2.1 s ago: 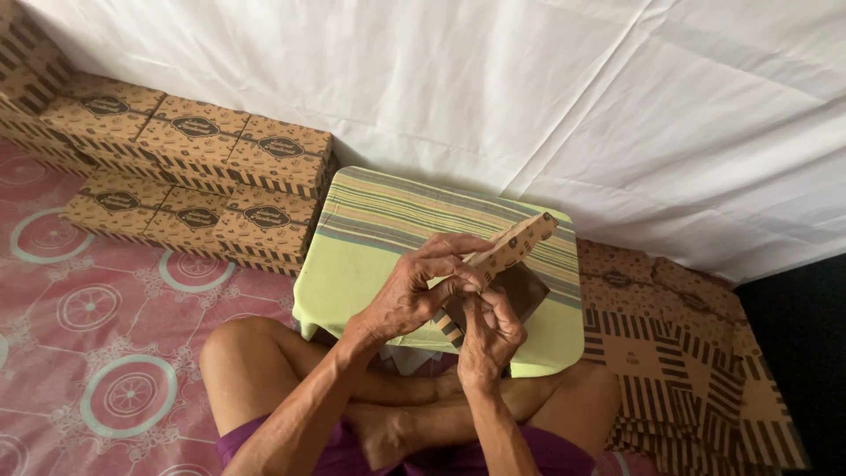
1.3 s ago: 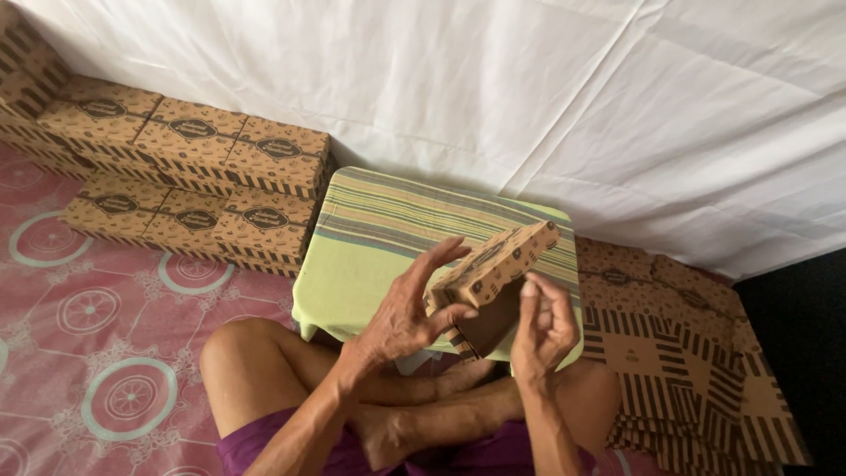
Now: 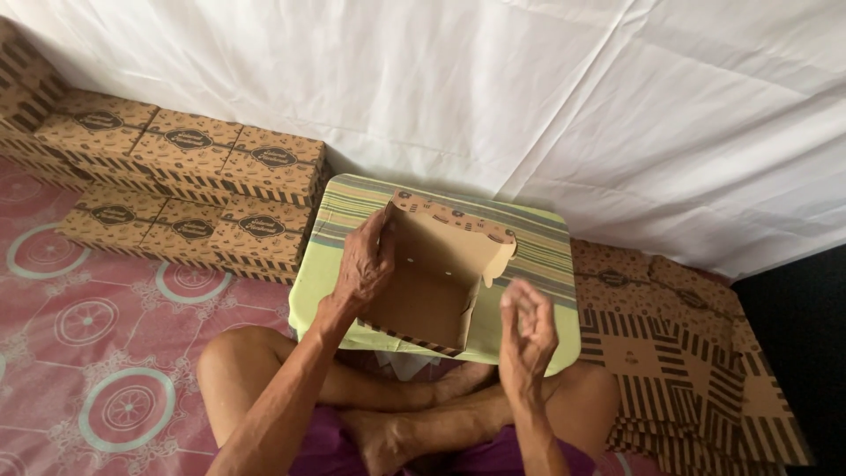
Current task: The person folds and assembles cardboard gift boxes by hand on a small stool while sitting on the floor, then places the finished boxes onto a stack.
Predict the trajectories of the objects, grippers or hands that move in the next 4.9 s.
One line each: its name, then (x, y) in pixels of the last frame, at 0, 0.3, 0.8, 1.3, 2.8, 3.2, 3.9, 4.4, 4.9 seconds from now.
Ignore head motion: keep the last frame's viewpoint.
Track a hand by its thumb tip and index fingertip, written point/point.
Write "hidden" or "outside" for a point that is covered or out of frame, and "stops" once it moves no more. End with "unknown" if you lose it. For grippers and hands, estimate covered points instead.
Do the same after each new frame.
left hand: (387, 228)/(396, 226) (389, 231)/(399, 222) (506, 272)/(480, 250) (492, 250)/(493, 256) (483, 257)/(481, 265) (485, 259)/(482, 265) (485, 261)/(479, 267) (483, 261)/(478, 263) (478, 262)/(474, 266)
right hand: (507, 306)/(520, 286) (505, 255)/(515, 245) (505, 259)/(513, 253) (512, 262)/(516, 255) (508, 254)/(504, 254) (502, 254)/(500, 255) stops

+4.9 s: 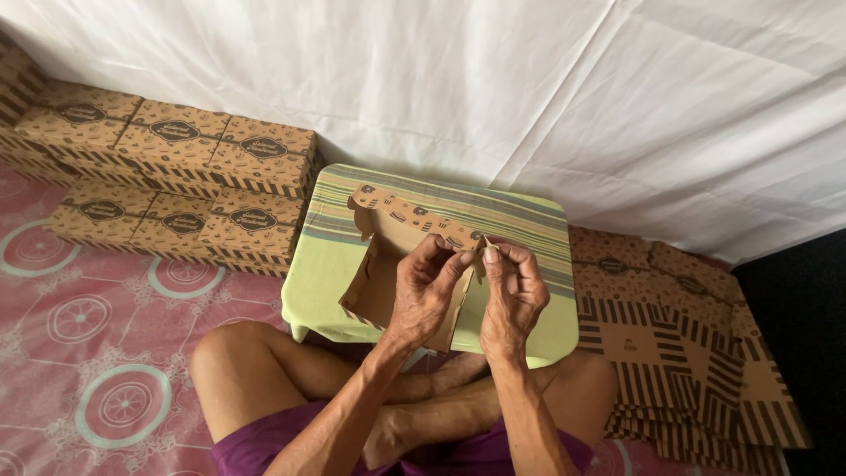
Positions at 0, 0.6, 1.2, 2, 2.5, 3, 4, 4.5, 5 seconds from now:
left hand: (471, 254)/(467, 259) (469, 246)/(467, 258) (460, 259)/(457, 263) (463, 262)/(457, 262) (462, 268)/(455, 267) (461, 273)/(461, 272) (454, 263)/(450, 270) stops
right hand: (489, 247)/(489, 248) (487, 245)/(486, 247) (485, 251)/(485, 252) (477, 254)/(478, 255) (476, 259)/(475, 257) (475, 260)/(475, 255) (473, 267)/(474, 261) (477, 268)/(477, 261) (479, 274)/(481, 263)

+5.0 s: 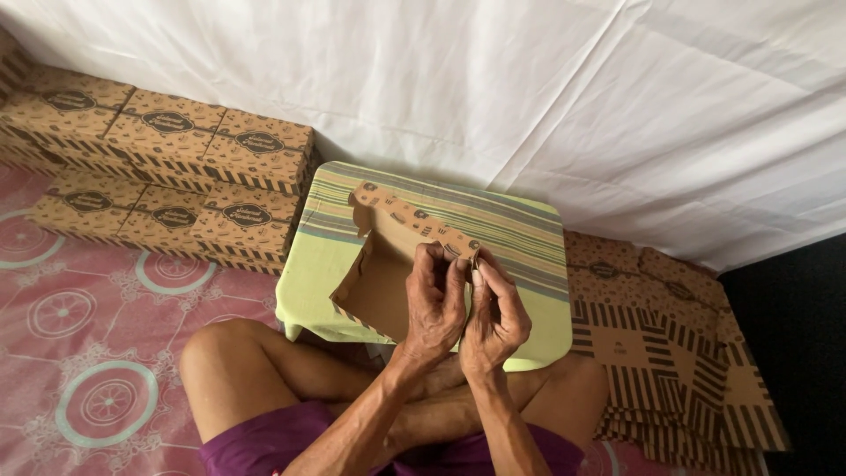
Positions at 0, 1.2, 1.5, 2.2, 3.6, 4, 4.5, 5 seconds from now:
brown printed cardboard gift box: (402, 267) (417, 270) (414, 270) (423, 268) (418, 275) stops
left hand: (454, 263)/(454, 266) (346, 241)/(350, 235) (366, 230)/(365, 196) (372, 229)/(372, 209) (361, 246)/(366, 230) (354, 271)/(380, 253) (361, 307)/(380, 268) (368, 316)/(381, 274)
right hand: (480, 275)/(482, 264) (491, 269)/(492, 231) (494, 250)/(486, 219) (500, 240)/(497, 245) (490, 259)/(489, 258) (485, 293)/(474, 269) (476, 314)/(465, 286) (477, 321)/(461, 293)

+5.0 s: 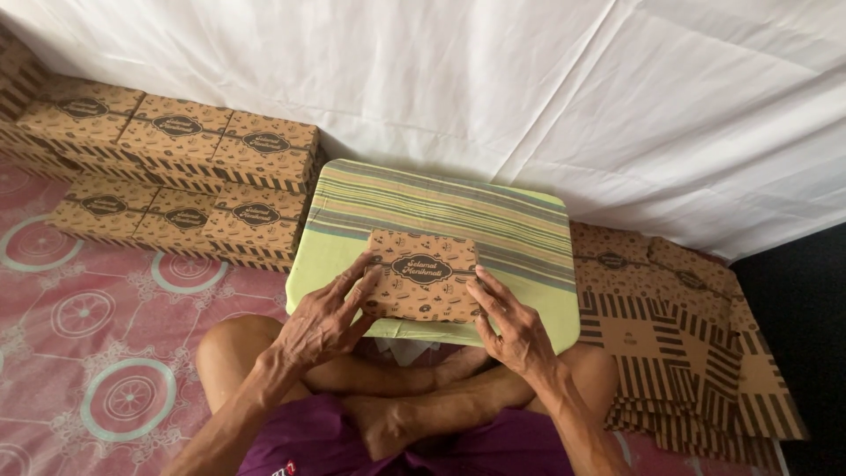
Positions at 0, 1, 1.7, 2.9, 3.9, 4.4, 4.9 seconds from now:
left hand: (375, 311)/(387, 269) (392, 316)/(382, 268) (409, 318)/(428, 303) (421, 316)/(433, 313) (380, 223)/(367, 246) (386, 222)/(372, 249) (383, 219)/(376, 240)
right hand: (484, 314)/(466, 286) (468, 333)/(463, 289) (426, 311)/(423, 303) (443, 308)/(438, 305) (461, 248)/(483, 219) (470, 251)/(477, 225) (467, 254)/(470, 226)

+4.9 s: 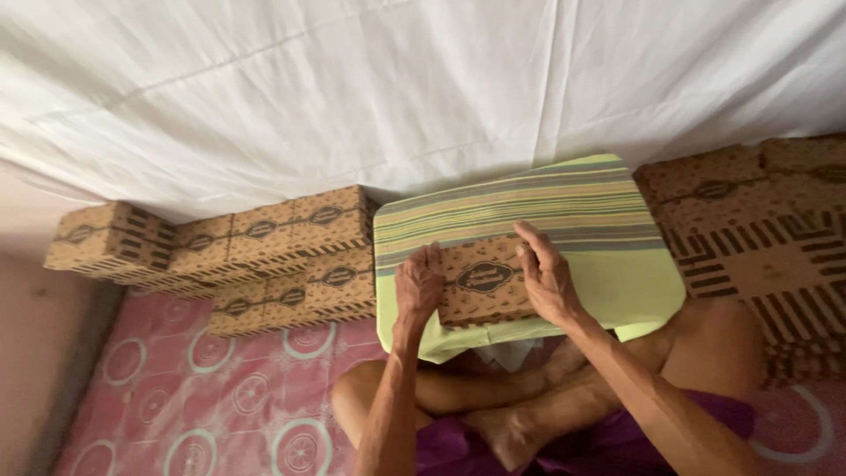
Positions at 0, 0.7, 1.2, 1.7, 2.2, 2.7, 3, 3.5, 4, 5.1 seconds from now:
left hand: (434, 249)/(437, 269) (444, 273)/(439, 303) (436, 281)/(431, 311) (489, 317)/(483, 285) (451, 323)/(467, 298) (473, 316)/(477, 297) (449, 325)/(439, 298) (449, 321)/(415, 291) (448, 325)/(441, 296) (459, 323)/(467, 300)
right hand: (519, 256)/(512, 228) (520, 251)/(509, 228) (513, 252)/(503, 237) (496, 315)/(480, 289) (528, 308)/(502, 292) (512, 310)/(495, 295) (524, 307)/(513, 287) (512, 309)/(517, 265) (517, 314)/(506, 282) (529, 309)/(509, 292)

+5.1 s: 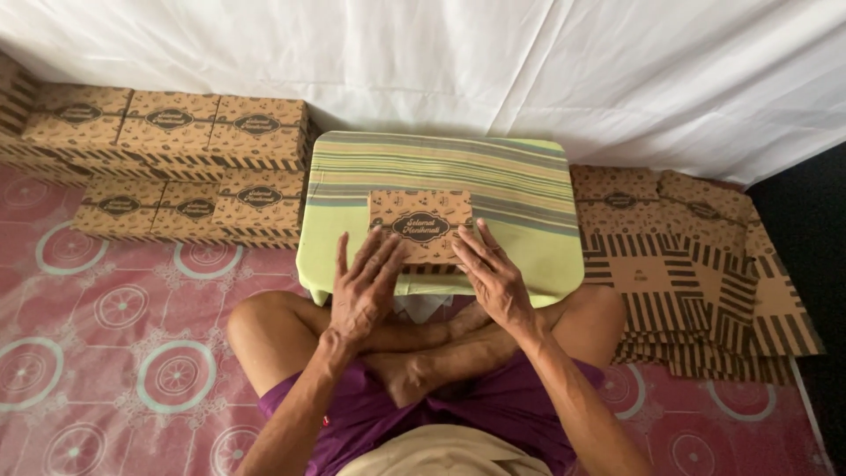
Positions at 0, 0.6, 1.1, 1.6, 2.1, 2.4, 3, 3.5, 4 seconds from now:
brown printed cardboard gift box: (420, 231) (425, 229) (422, 234) (419, 234) (418, 234) (418, 236) (378, 265) (290, 243) (126, 217)
left hand: (392, 266)/(406, 245) (430, 189)/(422, 196) (409, 193)/(405, 203) (385, 192)/(381, 195) (391, 275)/(359, 242) (389, 283)/(365, 257) (368, 304)/(315, 288) (259, 272)/(220, 272) (110, 235)/(66, 257)
right hand: (462, 264)/(448, 245) (433, 188)/(436, 196) (439, 189)/(441, 198) (454, 186)/(453, 197) (450, 239)/(472, 207) (462, 241)/(478, 211) (418, 301)/(442, 262) (418, 286)/(417, 263) (426, 272)/(421, 262)

